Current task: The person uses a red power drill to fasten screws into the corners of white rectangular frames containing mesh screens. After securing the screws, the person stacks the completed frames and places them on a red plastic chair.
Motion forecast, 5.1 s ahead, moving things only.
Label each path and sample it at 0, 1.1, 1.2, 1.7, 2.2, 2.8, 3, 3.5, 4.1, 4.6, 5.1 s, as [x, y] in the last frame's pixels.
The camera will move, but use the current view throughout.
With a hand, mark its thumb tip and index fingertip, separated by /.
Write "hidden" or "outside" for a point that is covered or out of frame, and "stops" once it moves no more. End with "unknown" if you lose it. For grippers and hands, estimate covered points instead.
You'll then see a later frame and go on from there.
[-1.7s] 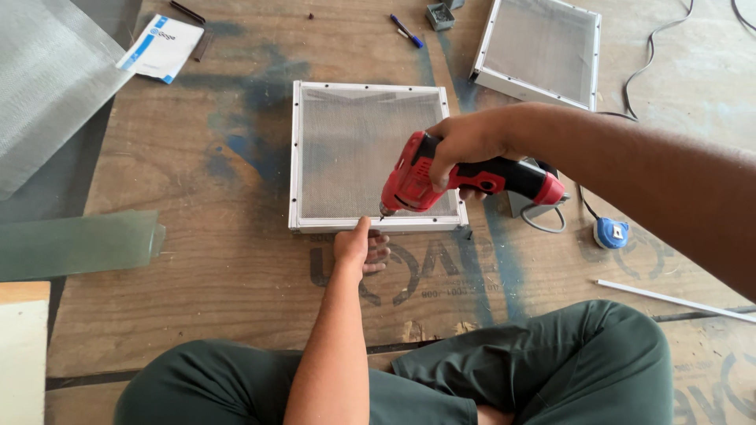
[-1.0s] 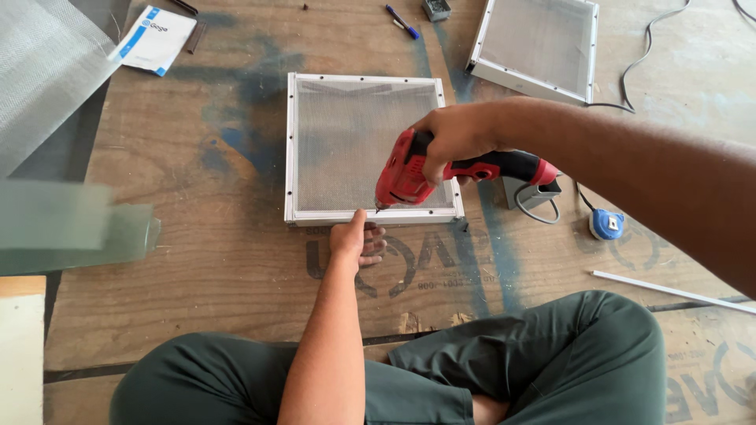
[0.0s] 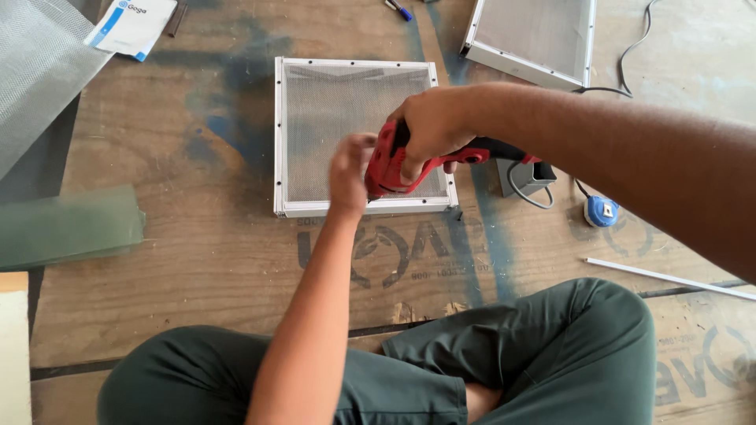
red power drill: [413, 159] [398, 169] [397, 170] [394, 173] [396, 174] [398, 173] [400, 172] [477, 187] [515, 193] [546, 176] [583, 173]
left hand: [351, 143]/[377, 145] [361, 157]/[369, 176] [357, 157]/[368, 176] [354, 159]/[367, 176] [355, 163]/[366, 178] [356, 159]/[370, 174] [365, 155]/[377, 171] [295, 205]/[250, 185] [287, 211]/[261, 194] [286, 202]/[265, 188] [476, 173]/[478, 156]
right hand: [410, 185]/[398, 153] [398, 190]/[394, 165] [398, 192]/[395, 165] [398, 192]/[391, 168] [401, 194]/[388, 163] [405, 192]/[391, 162] [412, 195]/[391, 162] [487, 189]/[482, 169] [538, 201]/[516, 189] [579, 195]/[547, 173] [612, 196]/[580, 164]

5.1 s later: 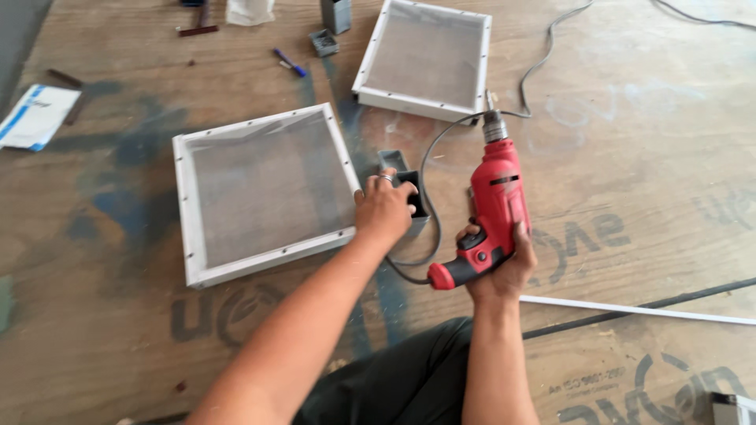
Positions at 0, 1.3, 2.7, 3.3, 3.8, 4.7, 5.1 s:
red power drill: [496, 203] [470, 204] hidden [351, 235] [289, 311] [308, 241] [300, 233]
left hand: [410, 211]/[410, 194] [406, 190]/[400, 178] [379, 228]/[382, 235] [346, 235]/[351, 241] [240, 255]/[249, 259] [287, 258]/[289, 250] [284, 261]/[287, 254]
right hand: [522, 224]/[496, 194] [489, 217]/[467, 202] unknown

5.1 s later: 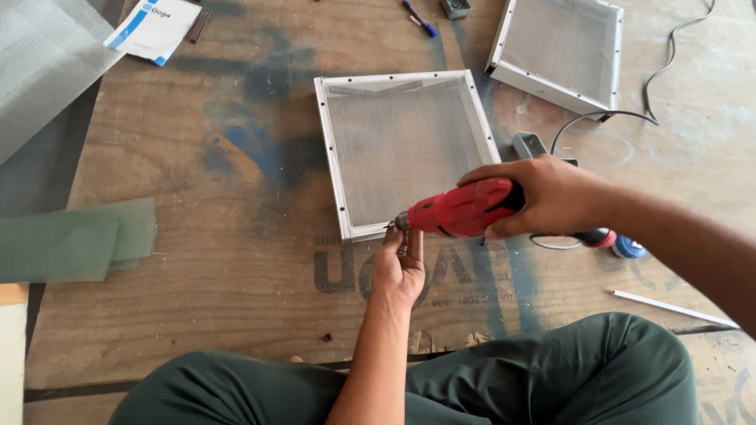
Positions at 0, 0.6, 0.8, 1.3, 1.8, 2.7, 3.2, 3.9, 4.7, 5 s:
red power drill: [484, 209] [434, 193] [434, 192] [432, 194] [429, 193] [420, 194] [407, 191] [399, 190] [395, 197] [391, 194]
left hand: [396, 229]/[399, 222] [364, 227]/[330, 242] [358, 225]/[332, 233] [354, 230]/[334, 228] [351, 231]/[334, 228] [354, 227]/[339, 231] [353, 223]/[334, 222] [346, 219]/[330, 220] [346, 215]/[336, 221] [343, 211]/[336, 220]
right hand: [488, 241]/[461, 181] [439, 223]/[417, 176] [437, 219]/[413, 176] [445, 219]/[412, 175] [446, 217]/[411, 178] [447, 217]/[406, 180] [434, 213]/[398, 182] [430, 210]/[390, 182] [436, 213]/[387, 183] [430, 211]/[387, 181]

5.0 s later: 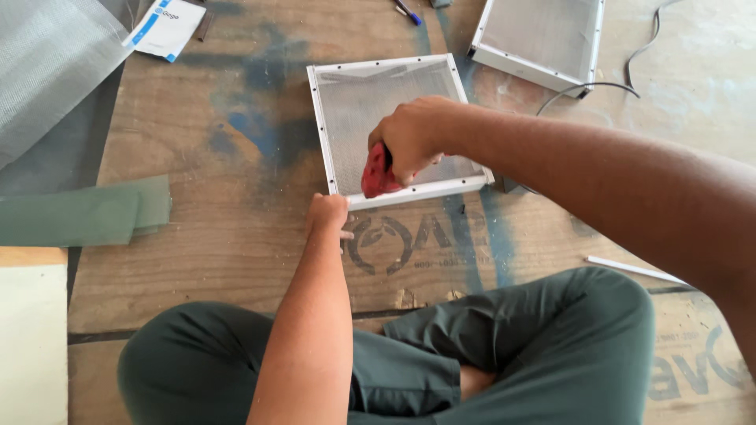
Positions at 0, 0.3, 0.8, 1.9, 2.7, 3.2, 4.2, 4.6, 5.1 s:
red power drill: [383, 169] [430, 173] [623, 189] [581, 213] stops
white mesh screen frame: [396, 130] [393, 128] [387, 129] [382, 132] [371, 132] [373, 127] [381, 69] [400, 70] [418, 80]
left hand: [346, 192]/[339, 201] [342, 187]/[335, 197] [308, 187]/[296, 196] [433, 193]/[430, 180] [432, 195]/[430, 192] [321, 176]/[297, 173] [320, 57]/[292, 27] [360, 52]/[308, 34] [393, 41]/outside
right hand: [417, 182]/[380, 159] [445, 193]/[420, 156] [654, 192]/[632, 177] [456, 178]/[462, 182] [451, 188]/[462, 189] [517, 204]/[511, 194] [467, 136]/[459, 147] [687, 186]/[660, 191] outside

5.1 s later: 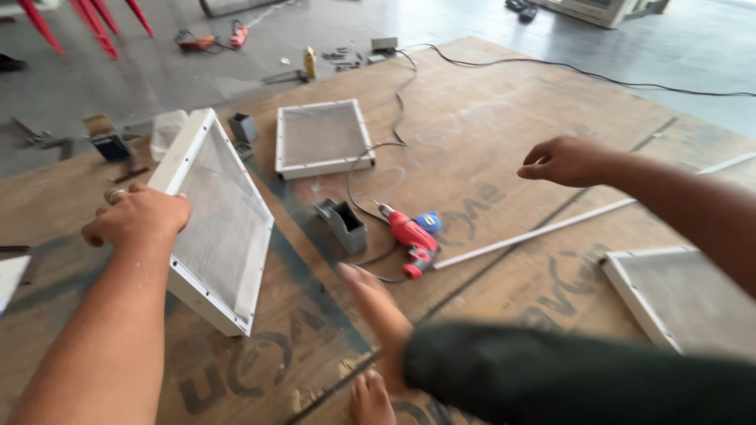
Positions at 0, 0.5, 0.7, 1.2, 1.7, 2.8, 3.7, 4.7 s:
white mesh screen frame: [215, 222] [171, 230] [129, 209] [136, 221] [142, 222] [126, 227] [118, 242] [117, 254]
white mesh screen frame: [323, 137] [323, 137] [323, 137] [315, 143] [337, 139] [337, 137] [340, 138] [316, 164]
left hand: [172, 209]/[130, 190] [167, 141]/[135, 145] [127, 131]/[94, 150] [104, 169]/[76, 197] [111, 177]/[80, 200] [86, 187]/[59, 215] [71, 200]/[52, 223] [65, 205]/[49, 237]
right hand: [522, 172]/[531, 166] [360, 176]/[364, 168] [319, 149]/[325, 144] [274, 191]/[263, 182] [321, 187]/[323, 184] [330, 190]/[329, 172] [333, 195]/[340, 169] [361, 161]/[372, 187]

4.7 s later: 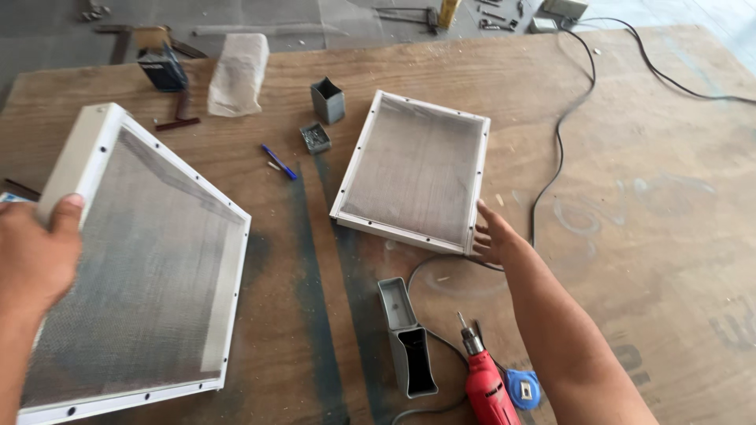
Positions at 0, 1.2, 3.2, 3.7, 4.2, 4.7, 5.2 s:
white mesh screen frame: [132, 269] [155, 256] hidden hidden [140, 245] [142, 247] [147, 232]
white mesh screen frame: [415, 170] [402, 117] hidden hidden [204, 246] [197, 247] [189, 241]
white mesh screen frame: hidden hidden outside outside [630, 215] [262, 234] [224, 250]
left hand: [73, 199]/[53, 228] [107, 176]/[59, 168] unknown
right hand: [475, 199]/[472, 227] [439, 129]/[473, 138] outside outside [722, 220]/outside [239, 269]/[308, 255] [190, 245]/[224, 254]

